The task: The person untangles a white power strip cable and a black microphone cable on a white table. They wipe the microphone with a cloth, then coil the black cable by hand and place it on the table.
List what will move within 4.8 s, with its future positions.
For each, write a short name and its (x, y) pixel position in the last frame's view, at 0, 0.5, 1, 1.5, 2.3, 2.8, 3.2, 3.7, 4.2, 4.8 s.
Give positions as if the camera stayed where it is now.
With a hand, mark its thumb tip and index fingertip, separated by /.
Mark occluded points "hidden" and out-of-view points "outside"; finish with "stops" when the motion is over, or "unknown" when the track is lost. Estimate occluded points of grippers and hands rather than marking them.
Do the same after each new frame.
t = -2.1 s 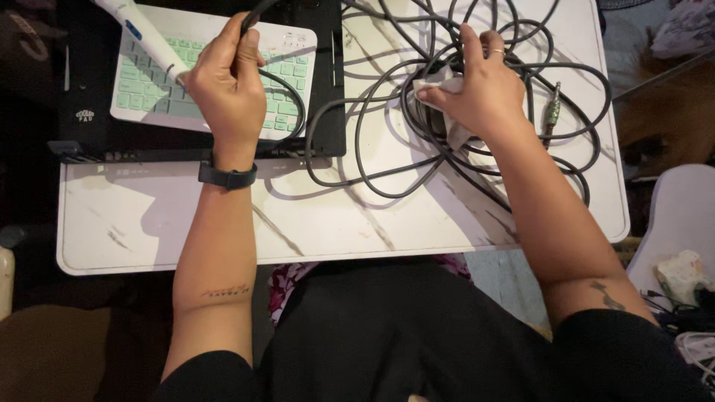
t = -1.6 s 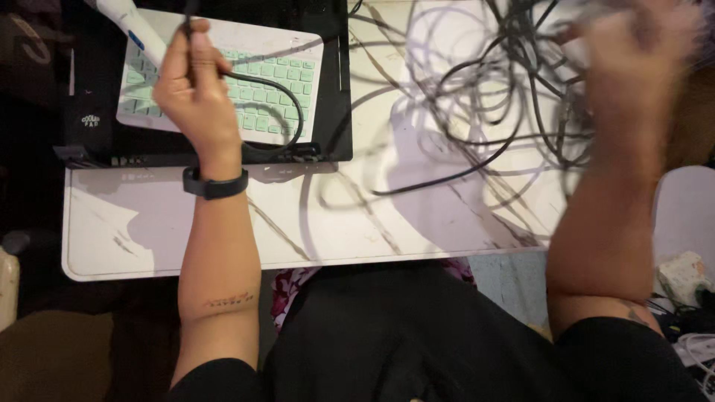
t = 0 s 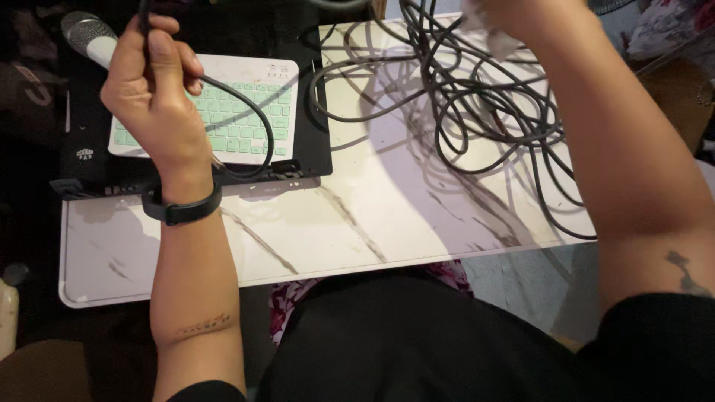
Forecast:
black microphone cable: (486, 100) (496, 107) (487, 117) (448, 109) (472, 98) (465, 103) (462, 105) (460, 130) (465, 110) (485, 96)
white microphone: (98, 47) (127, 71) (120, 71) (124, 84) (137, 89) (118, 93) (105, 101) stops
white wiping cloth: (494, 31) (476, 34) (454, 39) (420, 45) (312, 87) (278, 120) (314, 136) (429, 108) (451, 24) (320, 120)
left hand: (161, 30)/(182, 32) (248, 66)/(252, 57) (226, 55)/(232, 53) (300, 109)/(310, 93) (271, 121)/(274, 111) (271, 101)/(269, 93) (290, 103)/(283, 101) (297, 112)/(292, 108) (298, 110)/(292, 107) (303, 117)/(298, 112)
right hand: (483, 6)/(486, 10) (482, 24)/(490, 6) (495, 26)/(506, 2) (346, 79)/(342, 40) (332, 76)/(330, 58) (288, 106)/(287, 77) (328, 111)/(318, 100) (448, 85)/(447, 78) outside (343, 122)/(340, 108)

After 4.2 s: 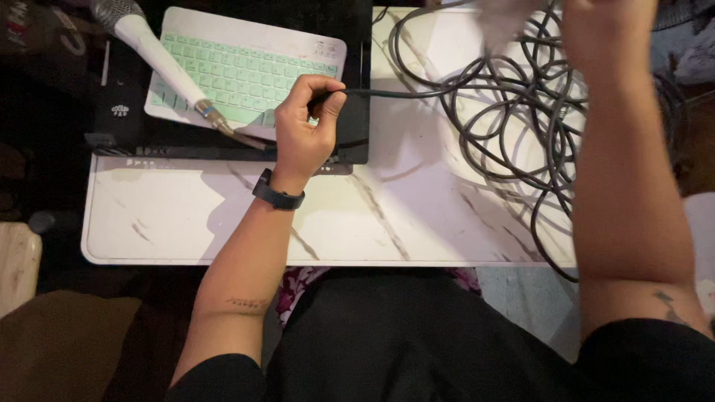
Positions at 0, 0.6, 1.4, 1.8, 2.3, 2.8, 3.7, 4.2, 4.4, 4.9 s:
black microphone cable: (520, 112) (543, 100) (528, 126) (544, 114) (541, 114) (520, 131) (543, 120) (518, 145) (519, 133) (526, 130)
white wiping cloth: (508, 20) (362, 106) (531, 38) (338, 96) (412, 91) (483, 51) (342, 99) (461, 66) (485, 52) (484, 56)
left hand: (343, 94)/(337, 89) (345, 101)/(342, 96) (350, 100)/(343, 99) (336, 108)/(343, 92) (354, 108)/(348, 104) (357, 110)/(352, 105) (343, 106)/(342, 96) (354, 108)/(348, 103) (355, 107)/(349, 104) (350, 102)/(343, 99)
right hand: outside (386, 111)/(385, 96) (568, 23)/(568, 27) (369, 110)/(355, 79) (443, 90)/(441, 82) (529, 56)/(523, 51) (376, 113)/(367, 88) (496, 75)/(490, 67) (526, 66)/(520, 57) (527, 23)/(527, 27)

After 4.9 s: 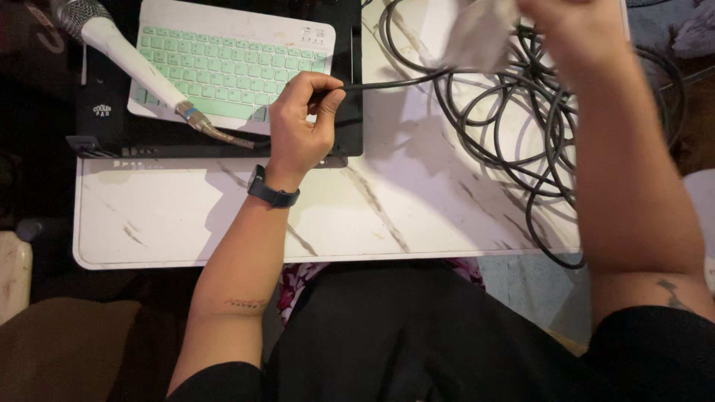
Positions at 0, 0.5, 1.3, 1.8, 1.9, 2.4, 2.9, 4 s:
black microphone cable: (525, 112) (544, 98) (523, 111) (548, 106) (547, 100) (583, 97) (558, 97) (590, 102)
white wiping cloth: (480, 36) (345, 89) (511, 20) (314, 73) (325, 81) (475, 35) (338, 32) (464, 50)
right hand: outside/(524, 3) (371, 95)/(367, 88) (529, 16)/(525, 27) (350, 96)/(336, 64) (365, 89)/(348, 69) (508, 36)/(496, 28) (366, 102)/(366, 56) (497, 49)/(489, 39)

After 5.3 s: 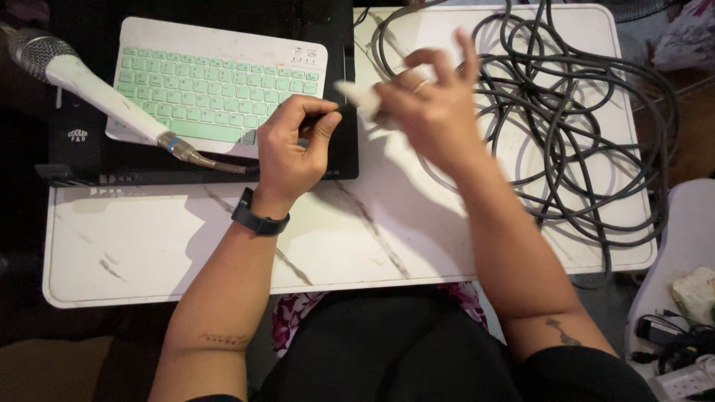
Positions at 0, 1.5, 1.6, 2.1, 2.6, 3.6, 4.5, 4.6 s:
black microphone cable: (547, 123) (541, 121) (540, 121) (565, 121) (546, 122) (573, 130) (540, 125) (540, 125)
white wiping cloth: (362, 100) (325, 104) (338, 105) (456, 75) (417, 73) (461, 63) (328, 106) (328, 105)
right hand: (386, 108)/(383, 93) (351, 118)/(339, 88) (363, 114)/(355, 96) (478, 68)/(480, 80) (435, 72)/(421, 68) (484, 65)/(479, 59) (357, 121)/(340, 90) (357, 117)/(340, 92)

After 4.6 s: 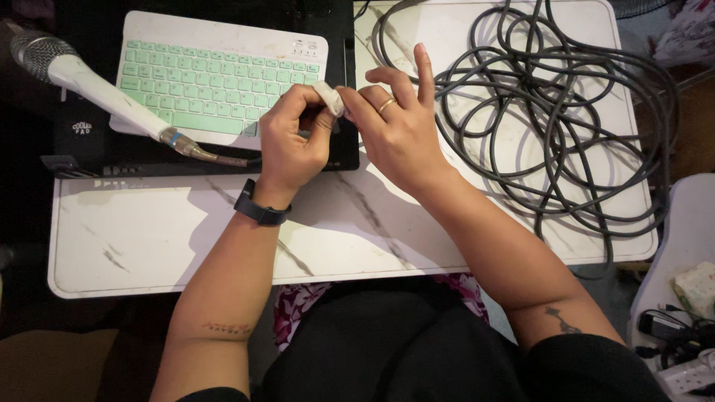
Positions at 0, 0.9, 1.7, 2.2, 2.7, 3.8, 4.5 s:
black microphone cable: (542, 117) (583, 126) (541, 116) (549, 122) (571, 122) (541, 115) (556, 114)
white wiping cloth: (330, 98) (471, 59) (323, 98) (396, 89) (470, 57) (313, 84) (431, 79)
left hand: (333, 104)/(328, 103) (336, 105)/(329, 103) (325, 107)/(324, 103) (335, 105)/(329, 102) (336, 106)/(327, 104) (320, 110)/(316, 97) (331, 110)/(325, 108)
right hand: (358, 110)/(342, 85) (489, 62)/(486, 51) (351, 115)/(335, 78) (410, 78)/(407, 76) (499, 61)/(487, 52) (349, 121)/(323, 88) (451, 69)/(435, 60)

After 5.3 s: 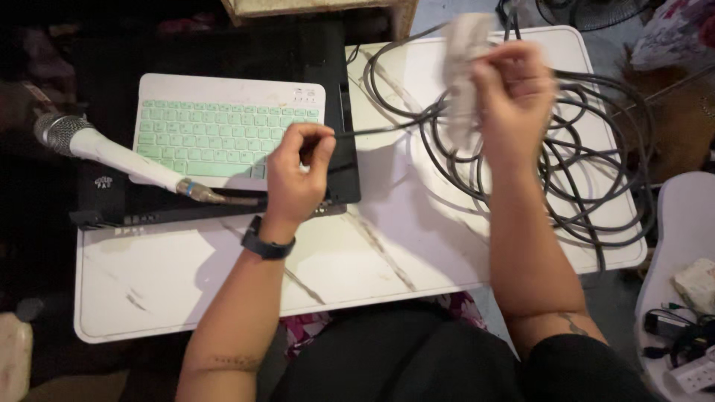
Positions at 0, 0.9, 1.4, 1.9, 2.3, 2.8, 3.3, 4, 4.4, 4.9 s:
black microphone cable: (559, 145) (535, 135) (494, 155) (518, 141) (529, 136) (552, 134) (520, 134) (533, 140) (553, 141) (524, 136)
white microphone: (114, 156) (108, 172) (111, 170) (107, 170) stops
white wiping cloth: (466, 80) (392, 118) (471, 92) (339, 158) (380, 136) (461, 106) (331, 131) (416, 119) (456, 101) (340, 134)
left hand: (333, 138)/(328, 135) (343, 136)/(332, 124) (330, 137)/(332, 129) (319, 146)/(308, 117) (328, 144)/(313, 127) (337, 144)/(336, 137) (322, 150)/(324, 140) (334, 147)/(332, 142) (335, 146)/(334, 143) (331, 142)/(327, 141)
right hand: (470, 62)/(485, 51) (400, 114)/(387, 102) (496, 80)/(481, 71) (346, 147)/(326, 115) (375, 131)/(371, 122) (470, 92)/(457, 77) (339, 152)/(329, 117) (414, 115)/(407, 103) (469, 102)/(455, 87) (354, 145)/(335, 115)

